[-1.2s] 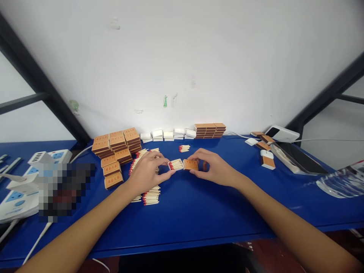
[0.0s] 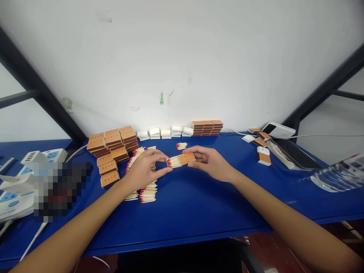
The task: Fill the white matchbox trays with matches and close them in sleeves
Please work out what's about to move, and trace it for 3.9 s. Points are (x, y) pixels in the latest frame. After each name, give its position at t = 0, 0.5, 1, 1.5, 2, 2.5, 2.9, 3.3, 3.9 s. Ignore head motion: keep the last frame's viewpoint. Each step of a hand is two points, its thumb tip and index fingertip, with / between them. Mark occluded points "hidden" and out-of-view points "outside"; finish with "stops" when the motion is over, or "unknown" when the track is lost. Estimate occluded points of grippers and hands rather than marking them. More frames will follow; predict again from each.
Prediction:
orange matchbox sleeve: (187, 159) (187, 157) (186, 158) (186, 157) (178, 168) (178, 171) (153, 141) (99, 141) (96, 142)
left hand: (171, 169)/(169, 162) (172, 169)/(175, 156) (171, 168)/(178, 157) (171, 167)/(177, 155) (179, 179)/(179, 155) (179, 185)/(179, 162) (149, 149)/(148, 137) (94, 147)/(91, 140) (99, 166)/(92, 161)
right hand: (188, 165)/(183, 154) (188, 164)/(183, 151) (188, 165)/(183, 152) (186, 164)/(183, 152) (180, 170)/(175, 148) (179, 172)/(176, 147) (190, 155)/(186, 140) (186, 163)/(180, 152) (186, 164)/(179, 160)

